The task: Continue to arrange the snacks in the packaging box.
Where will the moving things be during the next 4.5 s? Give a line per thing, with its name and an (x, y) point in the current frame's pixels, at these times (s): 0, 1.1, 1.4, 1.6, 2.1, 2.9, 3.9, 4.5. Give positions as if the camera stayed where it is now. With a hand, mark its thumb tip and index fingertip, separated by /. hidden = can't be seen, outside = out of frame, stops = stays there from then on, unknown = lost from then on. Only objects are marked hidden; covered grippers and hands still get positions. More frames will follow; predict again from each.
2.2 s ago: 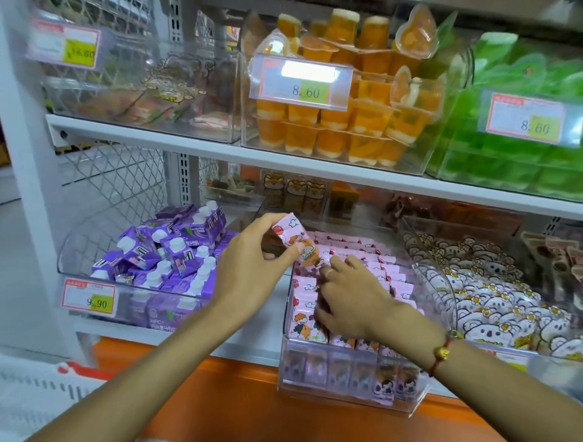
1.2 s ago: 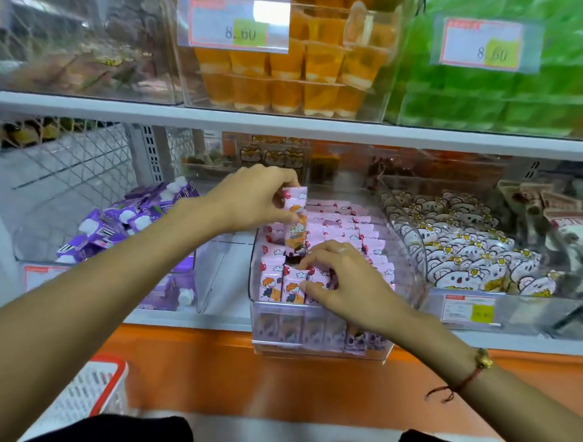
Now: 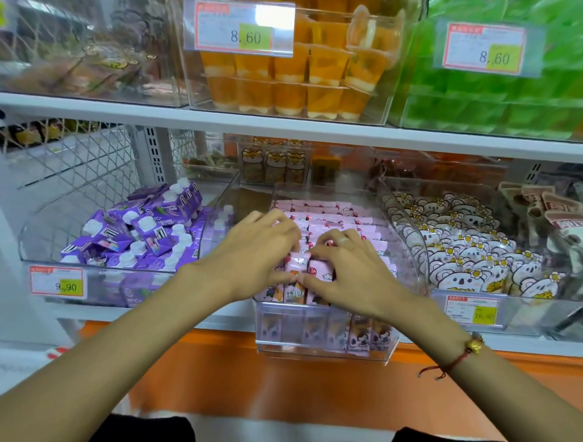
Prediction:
pink cartoon snack packet: (295, 284) (308, 236) (319, 229) (318, 226) (318, 226) (319, 228) (310, 211) (286, 241)
left hand: (308, 271)/(304, 241) (298, 213)/(286, 189) (304, 237)/(307, 209) (328, 251)/(314, 212) (326, 245)/(317, 210) (316, 240)/(330, 217) (298, 210)/(290, 185) (289, 242)/(290, 213)
right hand: (295, 274)/(301, 254) (313, 232)/(305, 224) (320, 229)/(315, 226) (318, 230)/(316, 229) (323, 223)/(321, 215) (325, 229)/(326, 197) (339, 220)/(336, 208) (304, 278)/(307, 242)

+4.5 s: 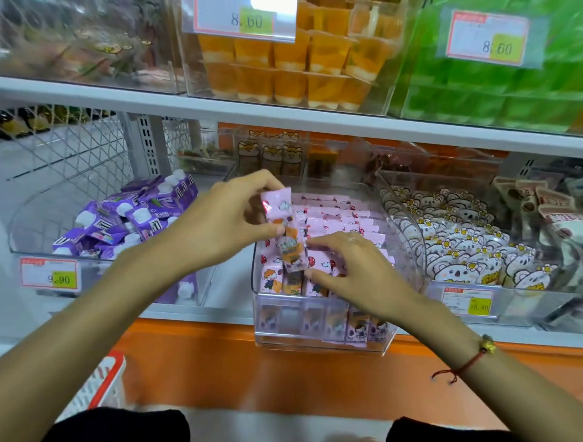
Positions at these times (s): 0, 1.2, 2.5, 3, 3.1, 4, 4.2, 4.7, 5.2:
pink cartoon snack packet: (286, 231) (287, 280) stops
pink cartoon snack packet: hidden hidden (319, 194) (309, 221) (312, 219) (316, 221) (321, 215) (321, 238) (306, 216)
left hand: (290, 233)/(290, 204) (266, 236)/(262, 213) (260, 213)/(255, 190) (310, 242)/(302, 210) (314, 241)/(308, 209) (319, 241)/(313, 212) (313, 227)/(314, 208) (325, 222)/(327, 229) (323, 224)/(309, 207)
right hand: (303, 270)/(307, 234) (291, 254)/(280, 240) (345, 175)/(347, 177) (351, 192)/(345, 196) (338, 203)/(326, 206) (315, 218)/(322, 211) (327, 206)/(321, 203) (329, 193)/(326, 214) (313, 211)/(316, 191)

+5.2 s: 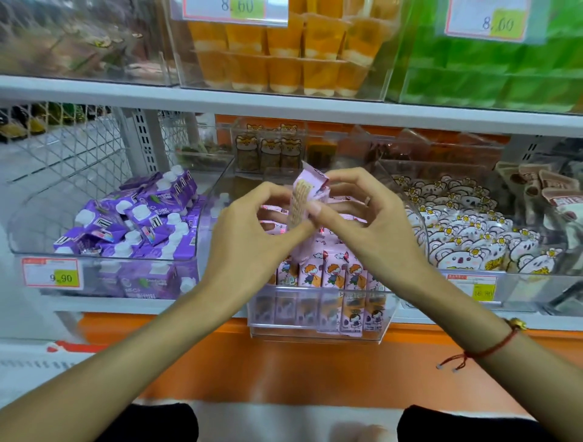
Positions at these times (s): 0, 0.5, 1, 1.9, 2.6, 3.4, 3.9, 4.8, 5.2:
pink cartoon snack packet: (305, 206) (304, 189) (284, 158) (307, 181) hidden hidden hidden hidden hidden
pink cartoon snack packet: hidden hidden hidden hidden hidden (307, 214) (321, 222) (316, 218) (323, 213)
left hand: (322, 213)/(308, 197) (300, 180)/(294, 171) (284, 161)/(281, 144) (301, 181)/(308, 170) (306, 180)/(307, 179) (284, 181)/(295, 174) (327, 236)/(316, 194) (308, 214)/(315, 200) (318, 232)/(317, 200)
right hand: (312, 200)/(314, 181) (313, 219)/(313, 194) (307, 253)/(307, 228) (326, 270)/(318, 268) (333, 294)/(331, 282) (311, 221)/(302, 208) (321, 216)/(313, 214) (326, 216)/(326, 200) (326, 222)/(331, 195)

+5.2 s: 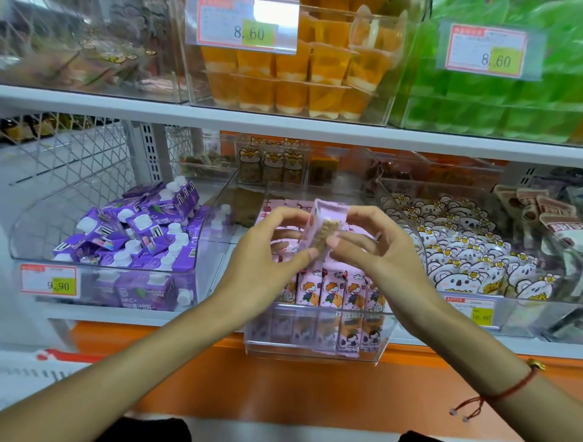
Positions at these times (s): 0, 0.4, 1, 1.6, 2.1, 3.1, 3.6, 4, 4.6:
pink cartoon snack packet: (323, 232) (321, 233) (322, 241) (316, 227) (347, 198) (311, 210) hidden hidden hidden
pink cartoon snack packet: hidden hidden hidden hidden hidden hidden (320, 193) (329, 232) (315, 221)
left hand: (318, 250)/(318, 219) (312, 245)/(319, 215) (317, 230)/(316, 229) (303, 220)/(314, 206) (260, 226)/(255, 195) (261, 241)/(259, 223) (256, 228)/(252, 216) (305, 235)/(297, 205) (320, 241)/(311, 219)
right hand: (326, 241)/(332, 215) (321, 252)/(327, 219) (328, 234)/(323, 221) (346, 223)/(347, 181) (353, 198)/(374, 190) (307, 211)/(303, 209) (326, 173)/(325, 181) (355, 200)/(349, 203) (333, 211)/(319, 200)

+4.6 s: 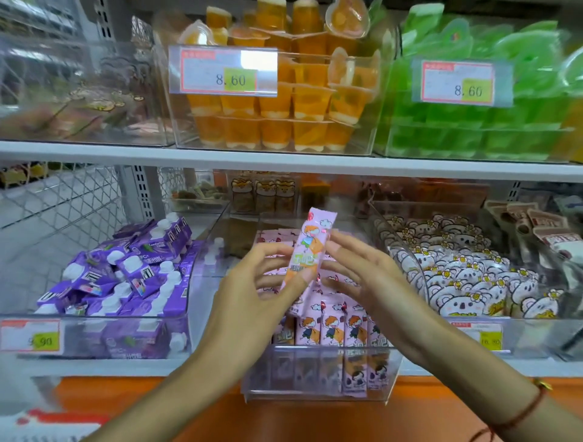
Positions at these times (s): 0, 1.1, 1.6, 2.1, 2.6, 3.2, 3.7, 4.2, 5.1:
pink cartoon snack packet: (308, 255) (313, 249) (315, 254) (306, 253) (300, 253) (248, 215) (284, 214) (299, 225) (298, 259)
left hand: (314, 278)/(304, 253) (314, 279)/(308, 244) (316, 279)/(311, 255) (308, 267)/(308, 238) (292, 250)/(298, 241) (247, 219)/(238, 200) (285, 214)/(278, 198) (301, 221)/(303, 201) (305, 249)/(302, 250)
right hand: (325, 243)/(310, 232) (322, 257)/(319, 246) (320, 278)/(326, 247) (326, 270)/(320, 252) (312, 280)/(308, 255) (316, 253)/(310, 236) (296, 251)/(297, 244) (299, 265)/(297, 248) (310, 309)/(299, 280)

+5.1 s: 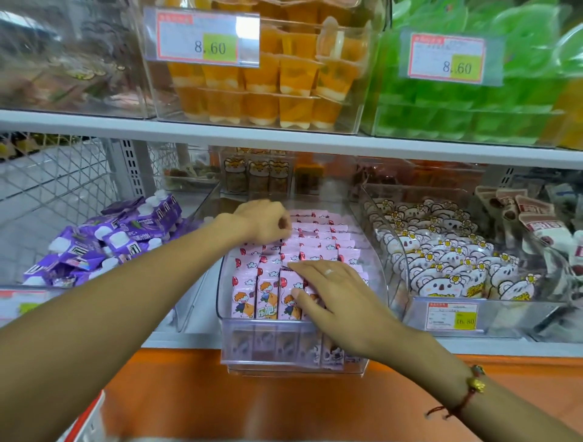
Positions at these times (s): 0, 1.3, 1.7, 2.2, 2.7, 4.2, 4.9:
pink cartoon snack packet: hidden (300, 248) (301, 244) (299, 243) (300, 238) (294, 231) (294, 231)
left hand: (292, 230)/(290, 231) (279, 233)/(278, 214) (312, 268)/(300, 232) (317, 265)/(300, 229) (296, 256)/(300, 222) (284, 230)/(290, 204) (282, 225)/(281, 197)
right hand: (292, 286)/(283, 259) (302, 242)/(291, 243) (296, 250)/(299, 248) (306, 242)/(314, 234) (301, 261)/(303, 227) (303, 252)/(300, 244) (309, 250)/(309, 223)

